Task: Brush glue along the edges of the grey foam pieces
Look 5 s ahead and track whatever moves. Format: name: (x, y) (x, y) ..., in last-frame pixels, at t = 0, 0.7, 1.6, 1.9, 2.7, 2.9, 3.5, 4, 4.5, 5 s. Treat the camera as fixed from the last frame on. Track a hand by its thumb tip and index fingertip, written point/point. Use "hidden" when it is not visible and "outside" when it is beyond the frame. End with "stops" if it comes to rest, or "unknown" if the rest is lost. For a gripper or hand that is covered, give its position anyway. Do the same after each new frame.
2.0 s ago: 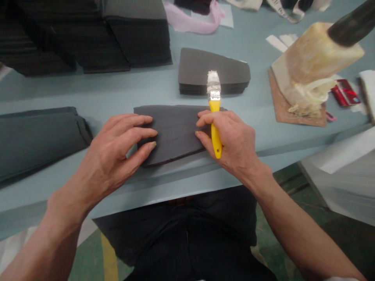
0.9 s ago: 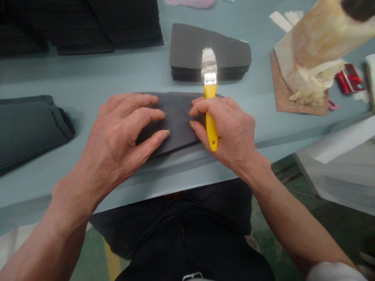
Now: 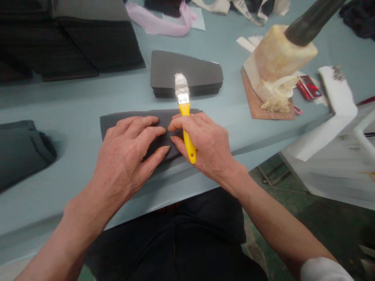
yellow-handled glue brush: (186, 117) (209, 107) (221, 103) (227, 109) (210, 96) (215, 93) (199, 102) (198, 106) stops
right hand: (177, 136)/(169, 131) (190, 124)/(192, 114) (203, 115)/(206, 106) (211, 115)/(213, 109) (191, 110)/(197, 99) (197, 106)/(201, 96) (180, 113)/(186, 103) (180, 113)/(185, 108) (182, 110)/(185, 110) (182, 109)/(186, 111)

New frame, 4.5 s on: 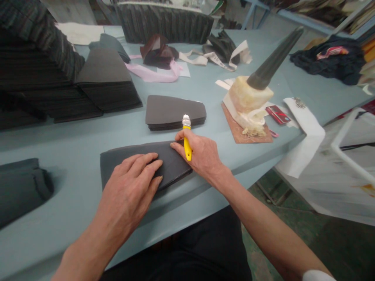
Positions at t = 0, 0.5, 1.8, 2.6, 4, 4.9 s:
yellow-handled glue brush: (187, 138) (188, 138) (189, 138) (231, 129) (175, 98) (167, 102)
left hand: (158, 177)/(162, 163) (158, 176)/(163, 162) (159, 175)/(165, 161) (158, 176)/(164, 162) (156, 112)/(162, 112) (157, 103)/(158, 110)
right hand: (174, 142)/(177, 141) (174, 141)/(178, 142) (178, 140)/(178, 142) (220, 128)/(212, 124) (158, 88)/(166, 104) (151, 97)/(159, 112)

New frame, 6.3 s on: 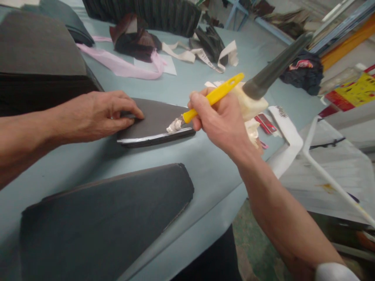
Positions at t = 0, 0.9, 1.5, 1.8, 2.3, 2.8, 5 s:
yellow-handled glue brush: (204, 103) (232, 98) (231, 97) (189, 72) (137, 65) (145, 72) (209, 82)
left hand: (137, 117)/(138, 120) (140, 116)/(139, 121) (137, 125)/(139, 128) (136, 131)/(139, 137) (140, 130)/(138, 135) (140, 130)/(139, 134) (143, 133)/(141, 127)
right hand: (190, 93)/(192, 113) (218, 92)/(219, 108) (214, 89)/(215, 105) (177, 54)/(179, 81) (119, 48)/(129, 75) (131, 61)/(140, 83) (196, 73)/(197, 91)

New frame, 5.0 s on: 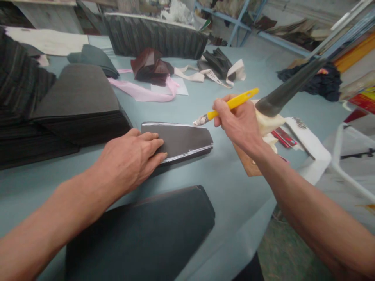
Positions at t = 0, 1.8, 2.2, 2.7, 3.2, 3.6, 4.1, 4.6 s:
yellow-handled glue brush: (226, 107) (368, 244) hidden hidden hidden hidden (254, 221) (240, 207)
tapered grey foam piece: (175, 140) hidden hidden hidden hidden outside (152, 246) (154, 239)
right hand: (213, 100)/(214, 114) (286, 232)/(322, 251) unknown

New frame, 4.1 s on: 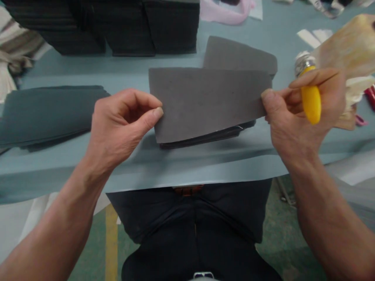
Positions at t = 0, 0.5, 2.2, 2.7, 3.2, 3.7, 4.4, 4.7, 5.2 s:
yellow-handled glue brush: (309, 87) (295, 89) (283, 95) (282, 92) (281, 89) (278, 90) (282, 90) stops
tapered grey foam piece: (209, 102) (206, 107) (207, 110) (208, 110) (208, 110) (206, 111) (202, 111) stops
left hand: (162, 113)/(161, 110) (167, 115)/(165, 116) (167, 117)/(165, 115) (167, 118)/(165, 116) (167, 120)/(163, 117) (167, 120)/(166, 119) (168, 118)/(163, 117) (168, 119)/(164, 117) (171, 123)/(164, 117)
right hand: (255, 95)/(292, 88) (255, 100)/(280, 91) (252, 102)/(267, 101) unknown

